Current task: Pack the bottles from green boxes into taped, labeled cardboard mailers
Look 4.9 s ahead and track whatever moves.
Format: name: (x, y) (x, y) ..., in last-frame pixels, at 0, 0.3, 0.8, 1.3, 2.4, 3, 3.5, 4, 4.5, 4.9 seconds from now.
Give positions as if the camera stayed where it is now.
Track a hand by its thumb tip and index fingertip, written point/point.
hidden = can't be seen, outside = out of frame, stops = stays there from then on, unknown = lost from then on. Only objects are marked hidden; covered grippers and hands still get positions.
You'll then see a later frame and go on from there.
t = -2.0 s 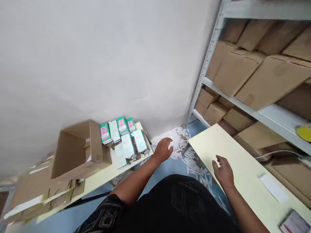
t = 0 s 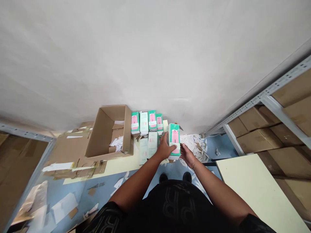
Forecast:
green and pink product box: (174, 140) (203, 151) (290, 202) outside (309, 212) (297, 208) (292, 205) outside outside outside
pale blue bottle with silver lid: hidden hidden hidden hidden (287, 205) (281, 200) (288, 202) outside outside outside
small brown cardboard square: hidden hidden (279, 188) (266, 211) (253, 211) stops
left hand: (175, 146)/(167, 132) (199, 158)/(194, 140) (268, 190)/(260, 178) (291, 207)/(296, 202) (290, 200)/(290, 200) unknown
right hand: (182, 143)/(175, 145) (204, 149)/(197, 146) (273, 197)/(275, 190) (279, 212)/(290, 204) (301, 213)/(296, 205) (275, 205)/(286, 199) (274, 202)/(282, 198) outside outside outside

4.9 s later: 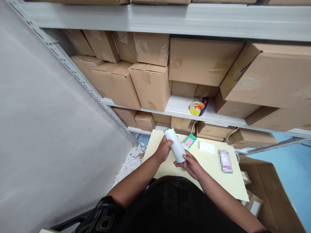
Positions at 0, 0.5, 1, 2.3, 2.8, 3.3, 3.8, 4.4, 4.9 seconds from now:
green and pink product box: (189, 142) (189, 142) (189, 142) (189, 140) (186, 142) (186, 147) (184, 151) (188, 152) (189, 152)
pale blue bottle with silver lid: (175, 145) (177, 143) (178, 142) (202, 153) (214, 165) (202, 146) (195, 144) (189, 152) hidden
left hand: (174, 141)/(173, 135) (178, 140)/(175, 136) (181, 142)/(176, 135) (191, 137)/(191, 139) (193, 133)/(189, 132) (183, 139)/(182, 141) (181, 147)/(180, 149) (183, 149)/(182, 152) (185, 154)/(187, 151)
right hand: (183, 154)/(179, 149) (179, 157)/(179, 150) (177, 157)/(183, 147) (203, 149)/(210, 147) (213, 161)/(220, 159) (209, 143)/(214, 141) (195, 146)/(204, 140) (190, 158)/(188, 147) (192, 159)/(191, 152)

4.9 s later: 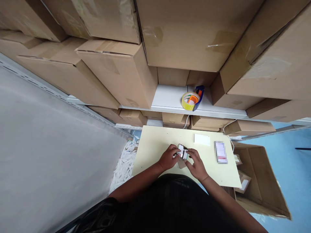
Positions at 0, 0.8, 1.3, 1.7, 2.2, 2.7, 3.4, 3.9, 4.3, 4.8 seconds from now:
green and pink product box: (183, 153) (181, 154) (163, 143) (155, 137) stops
blue and orange tape dispenser: (192, 100) (192, 100) (192, 100) (192, 100) (192, 100) (192, 100) (192, 100) (194, 123) (194, 140) (190, 155)
left hand: (179, 155)/(181, 152) (177, 161)/(177, 147) (159, 149)/(159, 138) (152, 143)/(152, 133) (151, 144)/(148, 135) (147, 154)/(147, 147) (163, 162)/(163, 158) (166, 167)/(166, 164) (158, 167)/(159, 164) (161, 171)/(162, 169)
right hand: (186, 160)/(186, 152) (182, 162)/(183, 151) (165, 151)/(166, 139) (158, 145)/(159, 133) (158, 145)/(161, 134) (171, 158)/(174, 151) (187, 161)/(186, 158) unknown

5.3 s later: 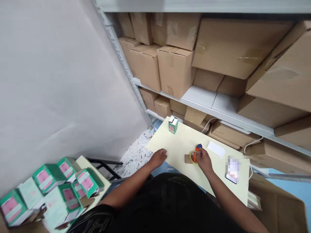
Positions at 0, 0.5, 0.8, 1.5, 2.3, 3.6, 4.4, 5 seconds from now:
left hand: (166, 156)/(167, 154) (132, 172)/(133, 168) (101, 191)/(103, 184) outside/(55, 230) outside outside unknown

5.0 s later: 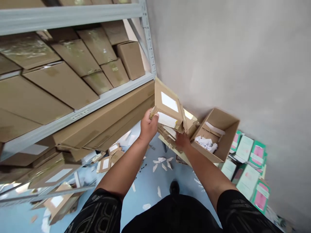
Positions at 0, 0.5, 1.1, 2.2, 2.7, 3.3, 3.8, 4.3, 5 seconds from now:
brown cardboard mailer with white labels: (169, 107) (172, 109) (273, 180) hidden hidden hidden outside hidden outside
left hand: (157, 114)/(156, 109) (144, 119)/(145, 115) (231, 155)/(232, 144) unknown

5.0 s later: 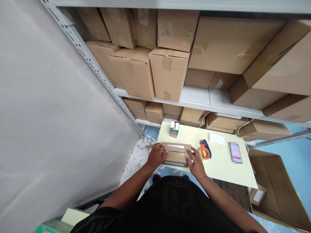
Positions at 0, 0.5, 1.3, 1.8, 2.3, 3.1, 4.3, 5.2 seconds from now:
blue and orange tape dispenser: (204, 150) (204, 150) (204, 150) (204, 149) (196, 152) (177, 153) (176, 156) (183, 155)
brown cardboard mailer with white labels: (176, 154) (176, 156) (178, 159) (179, 158) (178, 159) (174, 162) (175, 162) (179, 162)
left hand: (167, 151)/(167, 151) (167, 152)/(169, 152) (172, 158)/(175, 156) (172, 159)/(176, 154) (173, 150)/(175, 154) (169, 148)/(171, 150) (161, 151)/(162, 154) (174, 162)/(175, 146)
right hand: (188, 158)/(186, 150) (189, 160)/(188, 155) (205, 162)/(203, 156) (207, 153)/(210, 152) (202, 156)/(201, 145) (179, 158)/(183, 151) (178, 161)/(182, 153) (187, 161)/(189, 152)

